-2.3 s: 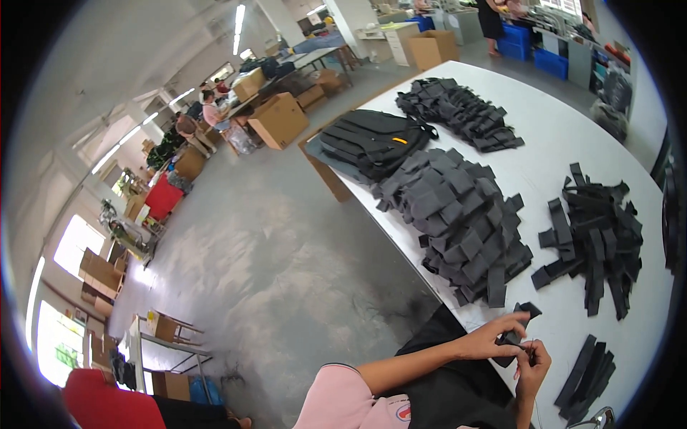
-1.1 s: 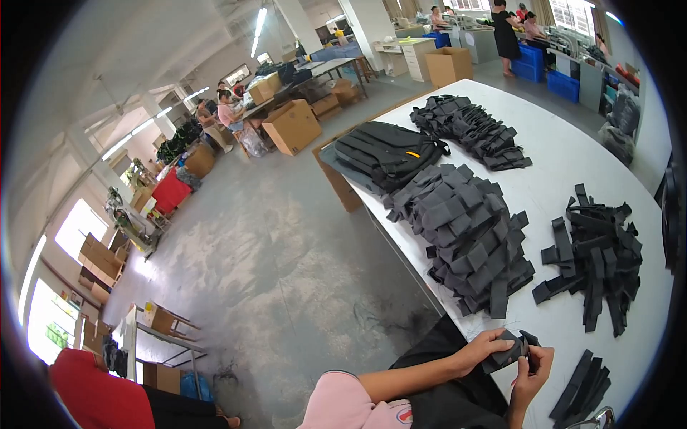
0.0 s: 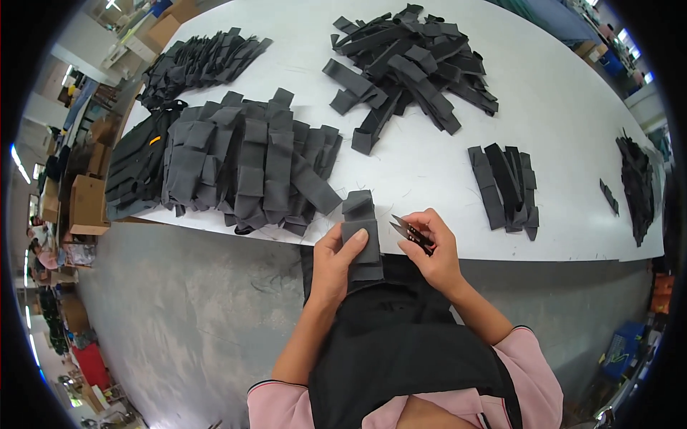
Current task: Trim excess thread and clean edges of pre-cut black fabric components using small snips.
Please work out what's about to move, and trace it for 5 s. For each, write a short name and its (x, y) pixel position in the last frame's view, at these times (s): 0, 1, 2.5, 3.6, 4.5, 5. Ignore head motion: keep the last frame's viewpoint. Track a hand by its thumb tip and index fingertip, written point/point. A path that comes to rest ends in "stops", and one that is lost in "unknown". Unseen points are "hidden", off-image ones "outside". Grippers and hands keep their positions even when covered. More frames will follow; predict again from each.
small black thread snips with orange loop: (413, 234) (397, 234) (400, 219) (410, 225) (410, 254) (403, 266)
dark gray stitched fabric strap: (362, 236) (371, 241) (363, 232) (386, 248) (364, 255) (361, 256)
left hand: (364, 232)/(367, 224) (354, 233)/(366, 225) (370, 228)/(367, 229) (377, 227)/(389, 228) (354, 234)/(359, 242) (350, 232)/(354, 244)
right hand: (400, 242)/(405, 222) (389, 241)/(388, 225) (397, 230)/(396, 214) (392, 228)/(401, 228) (401, 260)/(407, 242) (400, 273)/(401, 255)

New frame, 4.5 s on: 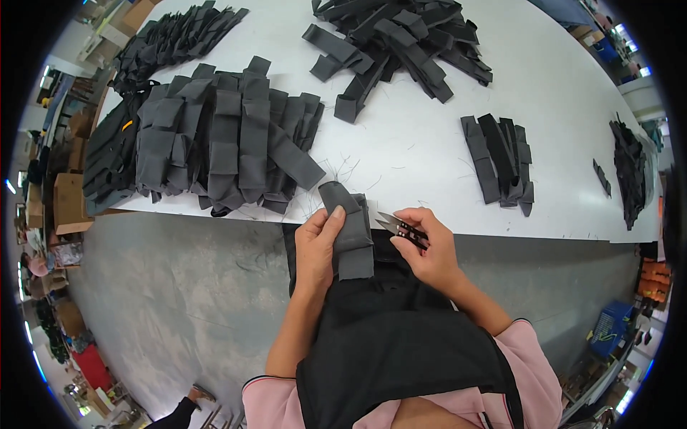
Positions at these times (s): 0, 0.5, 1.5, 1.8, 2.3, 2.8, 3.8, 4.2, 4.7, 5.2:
small black thread snips with orange loop: (404, 230) (396, 243) (399, 239) (400, 239) (400, 242) (388, 242) (401, 234) (378, 255) (426, 246) (422, 235)
dark gray stitched fabric strap: (352, 231) (350, 233) (356, 235) (360, 235) (360, 233) (365, 235) (368, 235) (368, 232) (367, 228) (338, 199)
left hand: (340, 209)/(347, 217) (337, 206)/(341, 220) (351, 210)/(352, 219) (353, 211)/(354, 219) (354, 208)/(358, 219) (358, 210)/(362, 223) (362, 209)/(367, 220) (361, 206)/(364, 224) (358, 203)/(361, 219) (327, 210)/(334, 206)
right hand: (394, 236)/(400, 217) (392, 251)/(394, 231) (402, 246)/(400, 233) (405, 246)/(402, 233) (397, 250)/(397, 233) (392, 250)/(393, 236) (394, 243)/(398, 226) (385, 248)/(376, 240) (419, 245)/(421, 234) (401, 235)/(404, 240)

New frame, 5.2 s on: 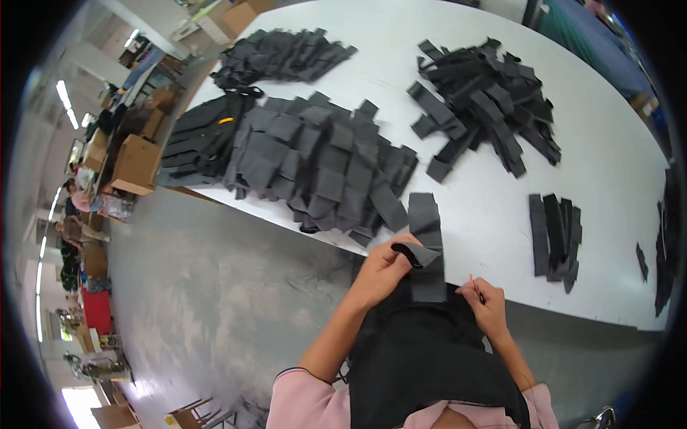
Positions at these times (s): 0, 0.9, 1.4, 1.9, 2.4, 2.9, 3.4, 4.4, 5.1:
small black thread snips with orange loop: (479, 293) (491, 264) (497, 248) (488, 253) (474, 224) (460, 226) (461, 234) (460, 249) (463, 257)
dark gray stitched fabric strap: (425, 247) (316, 144) stops
dark gray stitched fabric strap: (538, 235) (540, 225) (498, 225) (456, 213) (452, 221) (440, 223) (440, 241) (438, 253) (439, 262)
left hand: (415, 253)/(421, 251) (310, 153)/(309, 147) (493, 268)/(482, 217) (461, 248)/(444, 206) (450, 248)/(445, 216) (426, 225)/(426, 208) (429, 227)/(428, 231) (427, 216)/(426, 241) (430, 226)/(428, 250)
right hand: (462, 289)/(463, 294) (528, 239)/(545, 232) (481, 244)/(490, 241) (474, 260)/(477, 246) (452, 236)/(456, 209) (457, 230)/(460, 202) (451, 248)/(447, 240) (466, 260)/(464, 239) (462, 265)/(461, 246)

